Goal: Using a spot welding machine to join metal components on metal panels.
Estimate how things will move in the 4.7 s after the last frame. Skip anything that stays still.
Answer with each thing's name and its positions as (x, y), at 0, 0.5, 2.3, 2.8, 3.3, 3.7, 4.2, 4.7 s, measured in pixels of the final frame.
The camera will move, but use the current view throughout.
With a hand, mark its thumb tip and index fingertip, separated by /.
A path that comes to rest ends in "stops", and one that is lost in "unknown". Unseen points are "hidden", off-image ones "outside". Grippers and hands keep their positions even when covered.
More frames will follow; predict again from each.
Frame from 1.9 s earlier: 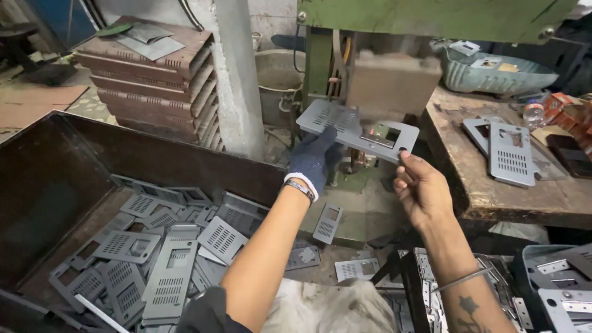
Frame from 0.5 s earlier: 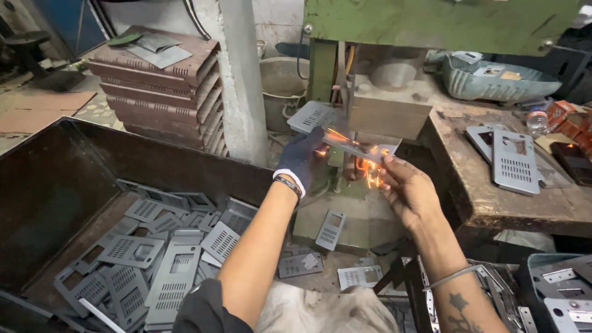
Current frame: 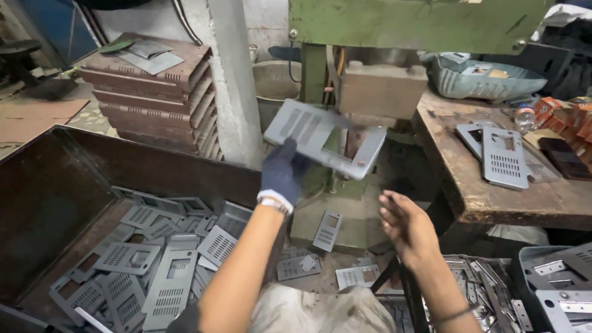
gray slotted metal panel: (324, 139) (336, 285) hidden hidden (485, 127) stops
gray slotted metal panel: (218, 245) (218, 245) (237, 246) (236, 250) (170, 158) (254, 179) (301, 204) (294, 205)
small metal hinge: hidden hidden hidden hidden hidden (391, 229) (325, 223) (316, 218)
left hand: (291, 141)/(295, 136) (340, 257)/(345, 241) (247, 260)/(233, 262) (241, 258)/(233, 257) (182, 179)/(181, 166) (261, 204)/(264, 188) (305, 237)/(310, 226) (295, 230)/(298, 216)
right hand: (399, 198)/(388, 194) (368, 279)/(360, 267) unknown

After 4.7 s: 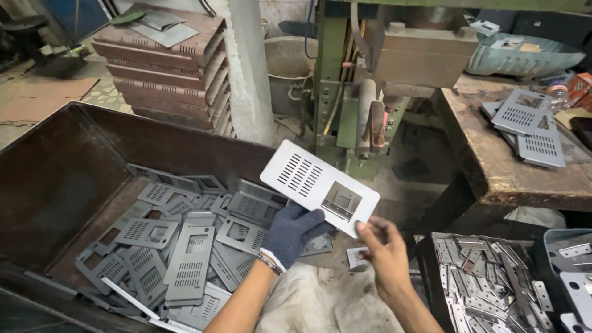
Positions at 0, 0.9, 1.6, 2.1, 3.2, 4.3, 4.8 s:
gray slotted metal panel: (319, 188) (324, 191) (326, 178) (359, 132) (372, 114) (378, 117) (368, 107)
small metal hinge: (340, 202) (346, 207) (349, 194) (380, 147) (393, 126) (400, 128) (387, 117)
left hand: (318, 214)/(321, 200) (315, 211)/(322, 205) (318, 200)/(324, 191) (347, 149)/(352, 147) (347, 109)/(353, 107) (352, 108)/(354, 109) (340, 104)/(341, 108)
right hand: (362, 225)/(367, 219) (361, 234)/(357, 231) (372, 220)/(367, 216) (409, 169)/(407, 171) (418, 136)/(417, 139) (427, 142)/(426, 144) (412, 132)/(412, 134)

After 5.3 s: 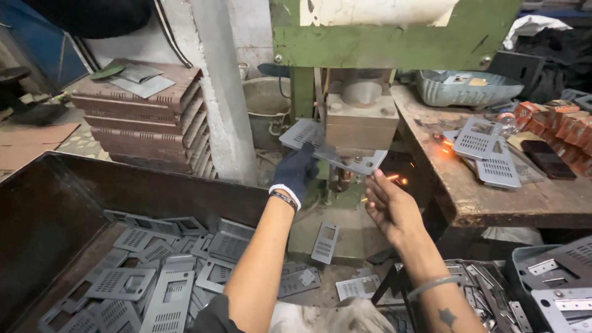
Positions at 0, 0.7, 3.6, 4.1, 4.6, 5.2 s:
gray slotted metal panel: (332, 149) (321, 278) (490, 127) stops
gray slotted metal panel: hidden hidden (218, 309) (195, 254) (278, 197) (311, 198)
small metal hinge: (332, 208) (299, 294) hidden hidden hidden hidden
small metal hinge: hidden hidden hidden hidden (378, 225) (333, 219)
left hand: (308, 143)/(312, 150) (315, 255)/(315, 250) outside (179, 251)/(181, 247) (268, 215)/(272, 199) (314, 229)/(316, 214)
right hand: (379, 173)/(373, 177) (357, 265)/(351, 257) unknown

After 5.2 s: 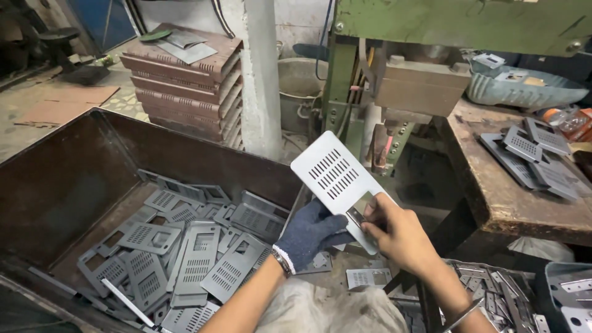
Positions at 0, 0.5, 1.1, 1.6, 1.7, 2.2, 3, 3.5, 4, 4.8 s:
gray slotted metal panel: (342, 188) (344, 180) (353, 183) (357, 168) (357, 163) (363, 137) (362, 142) (372, 139) (369, 142) (351, 138)
small metal hinge: (363, 212) (365, 198) (379, 198) (385, 185) (387, 178) (392, 144) (394, 149) (402, 145) (401, 152) hidden
left hand: (342, 219)/(345, 205) (342, 205)/(341, 188) (344, 204)/(352, 202) (352, 188)/(359, 184) (356, 183)/(359, 175) (364, 149)/(361, 147) (351, 144)/(352, 141) (359, 143)/(358, 138) (356, 144)/(355, 142) (335, 139)/(333, 138)
right hand: (364, 227)/(371, 213) (386, 229)/(383, 224) (399, 226)/(395, 221) (410, 205)/(405, 203) (411, 196)/(409, 198) (417, 157)/(417, 157) (417, 157)/(416, 161) (427, 159)/(427, 161) (431, 162)/(429, 166) (409, 154)/(406, 158)

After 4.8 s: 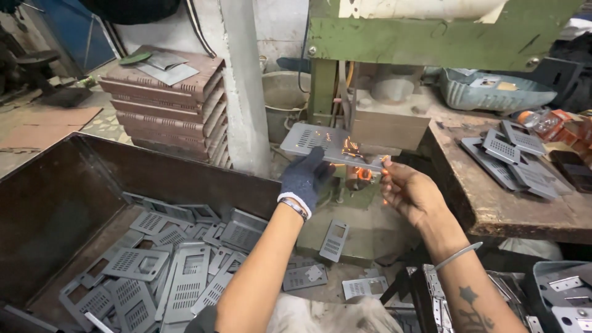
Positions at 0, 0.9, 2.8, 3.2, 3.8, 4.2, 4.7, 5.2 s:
gray slotted metal panel: (335, 148) (358, 246) (477, 136) stops
gray slotted metal panel: (220, 282) (220, 282) hidden (235, 206) (336, 212) (355, 204) (361, 193) (356, 195)
small metal hinge: hidden hidden hidden hidden (401, 228) (368, 228) (376, 221) (371, 219)
left hand: (317, 152)/(316, 151) (333, 222)/(340, 215) unknown
right hand: (390, 163)/(387, 167) (424, 221)/(412, 215) unknown

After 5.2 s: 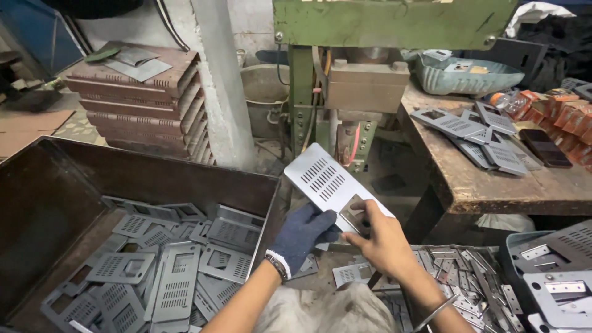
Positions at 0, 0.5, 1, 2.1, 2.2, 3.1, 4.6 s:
gray slotted metal panel: (337, 191) (335, 190) (328, 180) (327, 143) (328, 134) (328, 137) (324, 130)
small metal hinge: (354, 213) (355, 207) (350, 194) (353, 159) (353, 145) (354, 145) (348, 137)
left hand: (330, 214)/(337, 210) (328, 212)/(333, 207) (320, 204)/(324, 196) (327, 160)/(327, 153) (328, 149)/(327, 147) (327, 149)/(325, 147) (297, 133)/(298, 132)
right hand: (344, 235)/(359, 209) (363, 218)/(363, 215) (369, 224)/(368, 218) (381, 166)/(377, 169) (381, 153)/(380, 156) (378, 150)/(377, 153) (379, 145)/(377, 147)

